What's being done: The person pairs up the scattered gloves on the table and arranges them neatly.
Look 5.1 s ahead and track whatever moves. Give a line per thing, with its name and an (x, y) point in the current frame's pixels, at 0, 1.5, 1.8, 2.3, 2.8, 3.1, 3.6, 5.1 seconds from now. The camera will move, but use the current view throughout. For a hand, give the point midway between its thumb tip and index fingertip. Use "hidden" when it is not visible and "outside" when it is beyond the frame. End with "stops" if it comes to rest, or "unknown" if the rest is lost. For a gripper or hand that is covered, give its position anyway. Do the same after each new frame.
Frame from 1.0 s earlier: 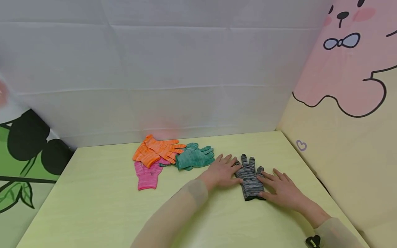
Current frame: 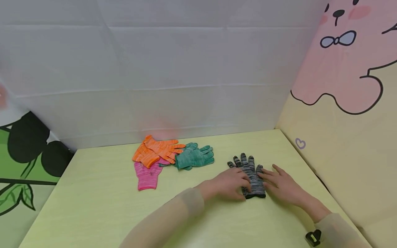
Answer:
grey-black striped pair of gloves: (251, 178) (250, 178) (252, 175) (256, 170) stops

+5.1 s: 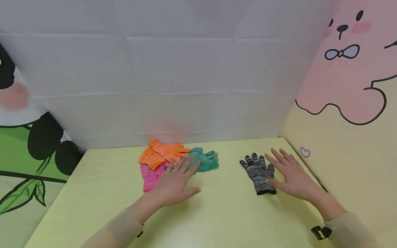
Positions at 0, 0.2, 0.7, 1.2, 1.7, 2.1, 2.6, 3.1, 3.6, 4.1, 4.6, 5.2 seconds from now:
green knit glove: (203, 161) (203, 161) (203, 161) (203, 161) (203, 161) (197, 162) (199, 160) (208, 163) (214, 167) (214, 167) (212, 170) (212, 175)
right hand: (259, 166) (251, 166) (227, 170) (212, 169) (198, 166) (186, 167) (183, 164) (207, 170) (219, 170) (216, 164) (212, 162) (213, 164)

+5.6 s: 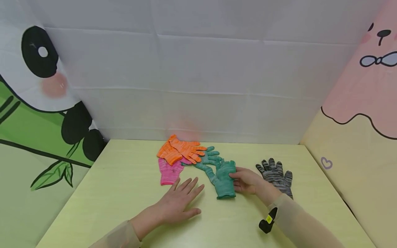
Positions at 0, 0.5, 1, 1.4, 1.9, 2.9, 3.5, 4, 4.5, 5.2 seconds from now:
green knit glove: (223, 180) (236, 161) (251, 161) (253, 171) (241, 180) (243, 183) stops
right hand: (223, 170) (235, 156) (251, 155) (252, 163) (243, 168) (242, 181) (231, 183) (224, 177) (236, 179) (247, 183)

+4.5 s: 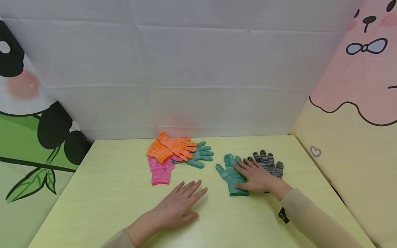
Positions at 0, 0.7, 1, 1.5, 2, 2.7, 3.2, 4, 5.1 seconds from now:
green knit glove: (194, 155) (194, 155) (194, 155) (194, 155) (199, 154) (199, 148) (199, 133) (197, 133) (192, 189)
left hand: (197, 201) (196, 197) (192, 183) (189, 161) (193, 161) (191, 149) (190, 129) (186, 128) (192, 177)
right hand: (228, 174) (239, 178) (239, 178) unknown

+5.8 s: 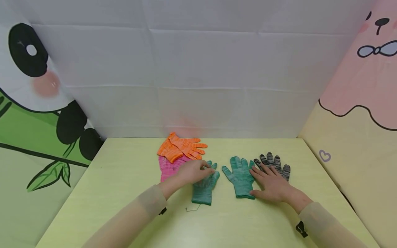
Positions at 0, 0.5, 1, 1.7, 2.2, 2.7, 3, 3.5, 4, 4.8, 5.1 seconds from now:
left hand: (207, 172) (206, 189) (211, 188) (206, 180) (207, 189) (204, 205) (205, 191) (212, 184) (209, 185) (206, 181) (205, 181)

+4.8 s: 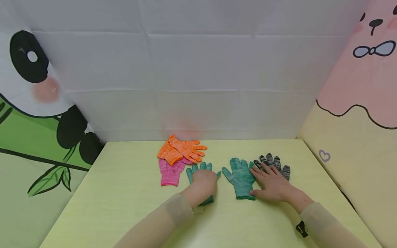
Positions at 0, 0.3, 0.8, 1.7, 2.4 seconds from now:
green knit glove: (203, 182) (203, 182) (201, 181) (201, 167) hidden
left hand: (206, 183) (205, 183) (202, 180) (192, 165) unknown

